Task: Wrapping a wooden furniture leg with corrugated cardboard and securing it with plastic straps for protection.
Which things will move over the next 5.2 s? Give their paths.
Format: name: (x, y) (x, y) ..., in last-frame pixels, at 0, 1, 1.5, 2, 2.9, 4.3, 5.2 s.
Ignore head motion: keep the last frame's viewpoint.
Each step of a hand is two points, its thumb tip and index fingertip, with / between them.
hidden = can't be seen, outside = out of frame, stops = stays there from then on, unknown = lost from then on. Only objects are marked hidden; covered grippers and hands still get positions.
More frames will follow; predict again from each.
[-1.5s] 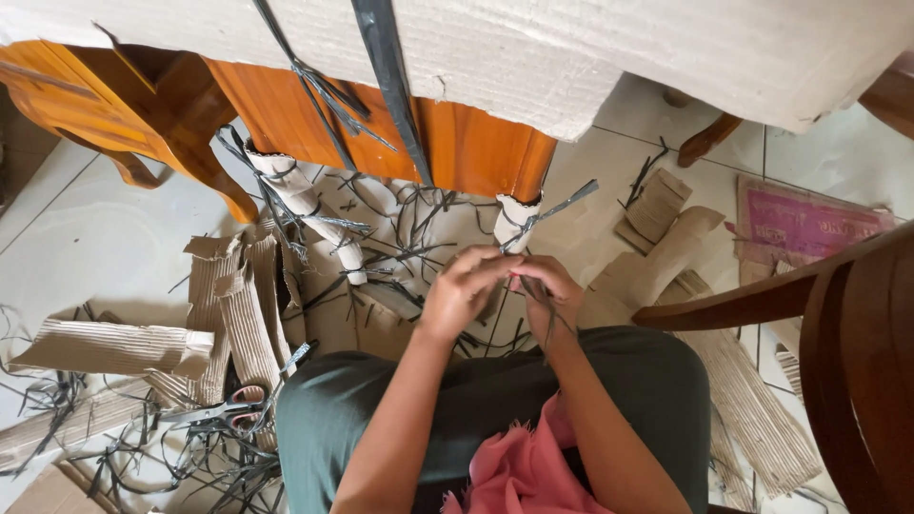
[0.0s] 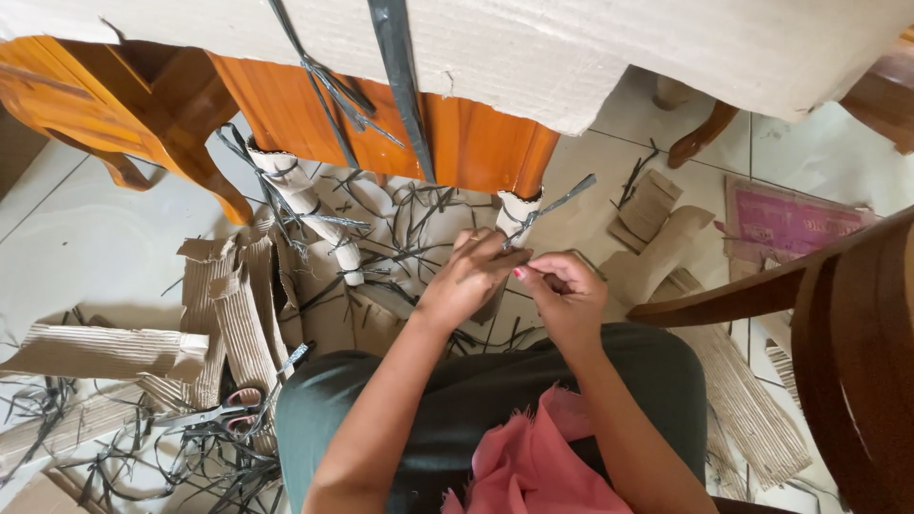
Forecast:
left hand: (519, 262)/(524, 261) (514, 261)/(515, 263) (516, 259)/(515, 264) (513, 261)/(515, 267) (512, 258)/(507, 264) (507, 269)/(512, 272) (463, 249)/(465, 262)
right hand: (521, 267)/(534, 262) (546, 270)/(555, 258) (541, 266)/(530, 253) (519, 268)/(530, 228) (551, 267)/(534, 272) (511, 267)/(507, 264) (525, 250)/(524, 248)

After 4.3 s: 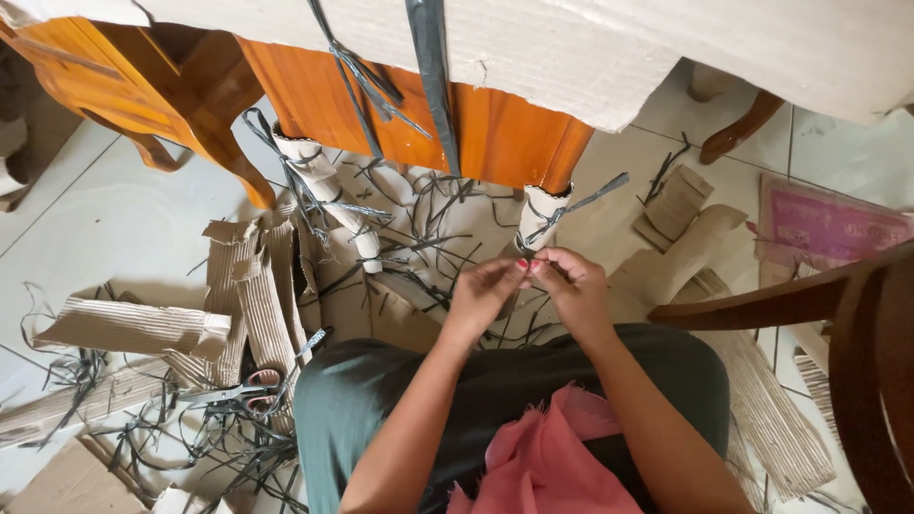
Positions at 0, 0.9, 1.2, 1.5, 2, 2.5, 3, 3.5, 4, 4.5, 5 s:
left hand: (528, 265)/(533, 268) (484, 242)/(486, 256) (520, 257)/(505, 255) (524, 253)/(526, 257) (533, 266)/(536, 261) (533, 252)/(524, 270) (522, 251)/(519, 258) (521, 261)/(499, 226) (526, 260)/(477, 236) (521, 257)/(488, 244) (489, 253)/(473, 267)
right hand: (532, 263)/(529, 259) (548, 246)/(546, 244) (545, 246)/(549, 243) (560, 265)/(562, 264) (527, 284)/(512, 267) (527, 265)/(522, 245) (554, 262)/(532, 259) (552, 253)/(532, 252) (537, 258)/(530, 260) (530, 264)/(528, 264) (556, 252)/(550, 256)

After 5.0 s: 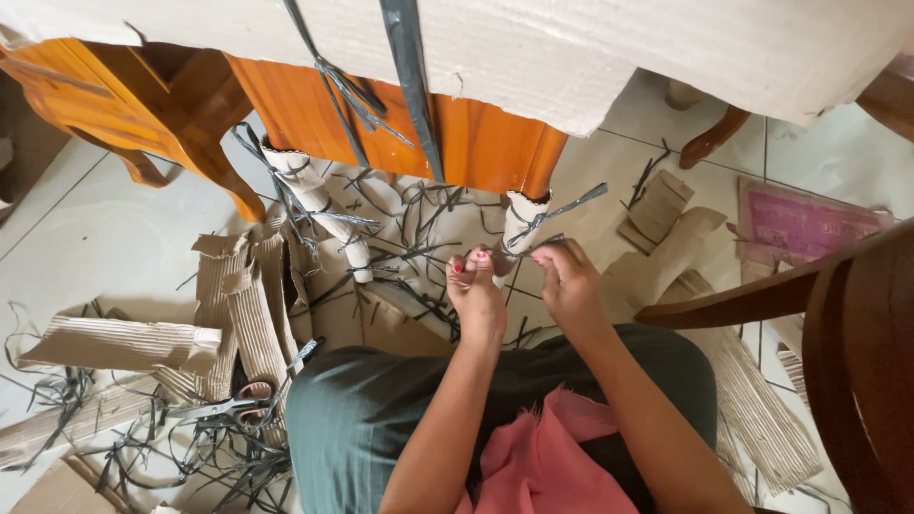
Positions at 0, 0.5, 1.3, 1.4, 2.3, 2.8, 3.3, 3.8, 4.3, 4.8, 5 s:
left hand: (477, 255)/(462, 269) (476, 272)/(466, 252) (488, 261)/(485, 258) (487, 262)/(484, 258) (488, 262)/(491, 259) (493, 264)/(492, 248) (486, 263)/(496, 250) stops
right hand: (541, 252)/(535, 256) (508, 288)/(527, 261) (503, 270)/(520, 249) (504, 267)/(527, 249) (499, 281)/(506, 257) (493, 277)/(504, 258) (498, 280)/(506, 264) (501, 332)/(500, 318) (534, 289)/(542, 263) (519, 337)/(516, 336) (516, 301)/(529, 286)

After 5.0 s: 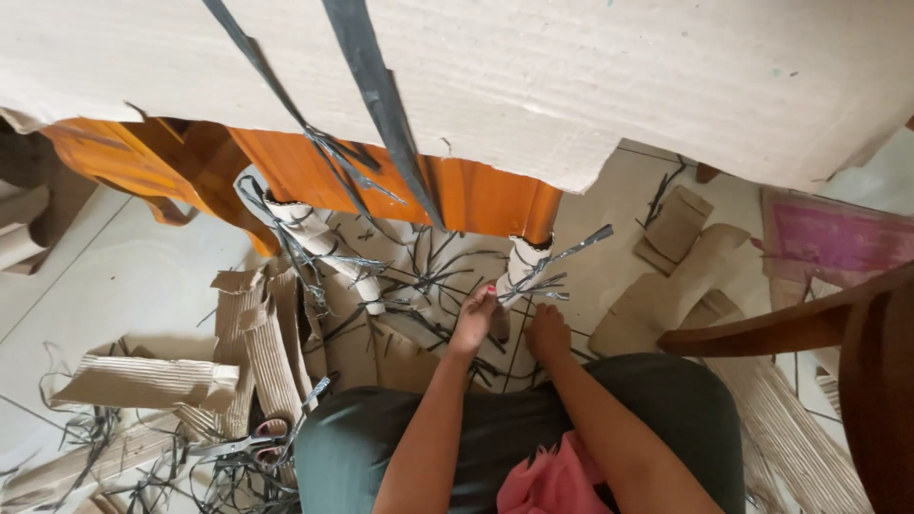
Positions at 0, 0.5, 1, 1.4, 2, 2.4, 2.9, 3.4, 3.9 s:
black plastic strap: hidden (527, 312) (549, 319) (549, 298) (520, 302) (506, 300) (492, 296) (492, 295) (497, 312)
left hand: (492, 285)/(506, 281) (496, 280)/(508, 277) (498, 282)/(513, 276) (497, 282)/(513, 275) (498, 283)/(506, 267) (501, 279)/(501, 277) (497, 276)/(497, 276) (472, 283)/(479, 279) (482, 315)/(490, 315)
right hand: (527, 328)/(540, 313) (548, 316)/(546, 312) (568, 319)/(574, 322) (572, 278)/(561, 290) (531, 294)/(527, 295) (519, 306)/(517, 295) (498, 292)/(508, 284) (503, 289)/(516, 280) (506, 290)/(518, 280)

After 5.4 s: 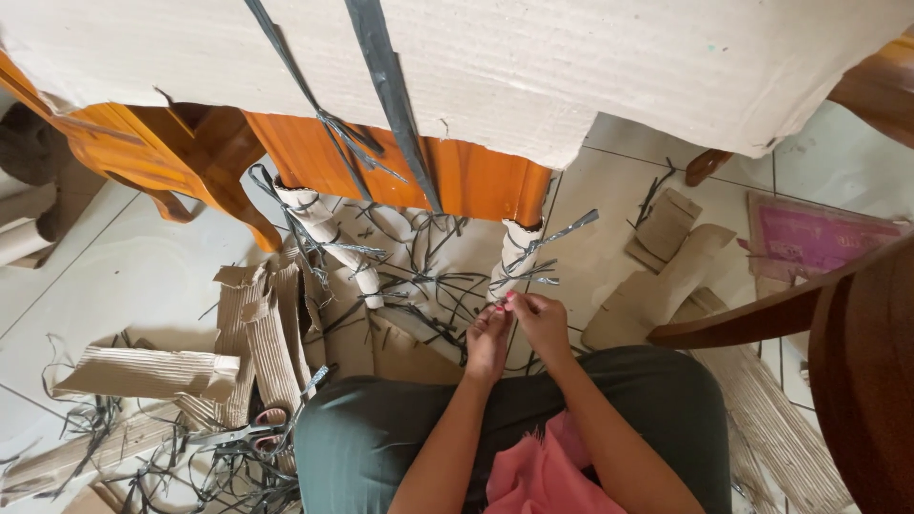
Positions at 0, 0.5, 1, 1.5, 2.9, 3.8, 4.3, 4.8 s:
right hand: (515, 295)/(508, 299) (509, 308)/(514, 306) (518, 319)/(516, 301) (527, 310)/(528, 298) (508, 313)/(514, 305) (521, 312)/(519, 311) (510, 307)/(506, 304) (499, 295)/(503, 290)

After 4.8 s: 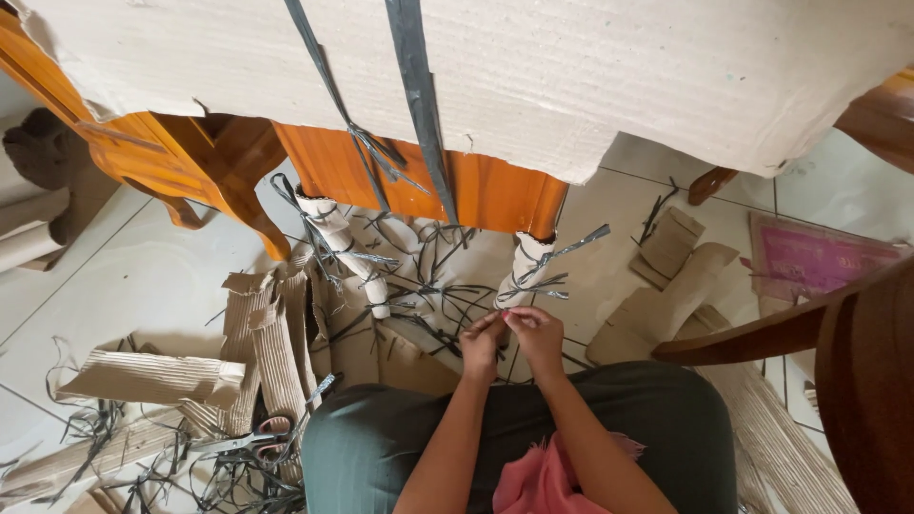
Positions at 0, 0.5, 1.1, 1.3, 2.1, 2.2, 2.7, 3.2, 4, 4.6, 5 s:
left hand: (508, 315)/(504, 311) (505, 313)/(505, 318) (513, 320)/(511, 326) (511, 318)/(510, 323) (485, 309)/(486, 312) (485, 307)/(486, 309) (482, 307)/(484, 309) (479, 306)/(483, 310) (482, 303)/(487, 307) (504, 311)/(498, 307) (506, 311)/(499, 306)
right hand: (507, 314)/(511, 309) (511, 311)/(518, 312) (514, 315)/(511, 316) (520, 313)/(516, 315) (533, 317)/(530, 322) (537, 314)/(532, 319) (536, 343)/(528, 332) (527, 324)/(525, 324) (518, 314)/(513, 305) (512, 316)/(514, 308) (518, 331)/(517, 329)

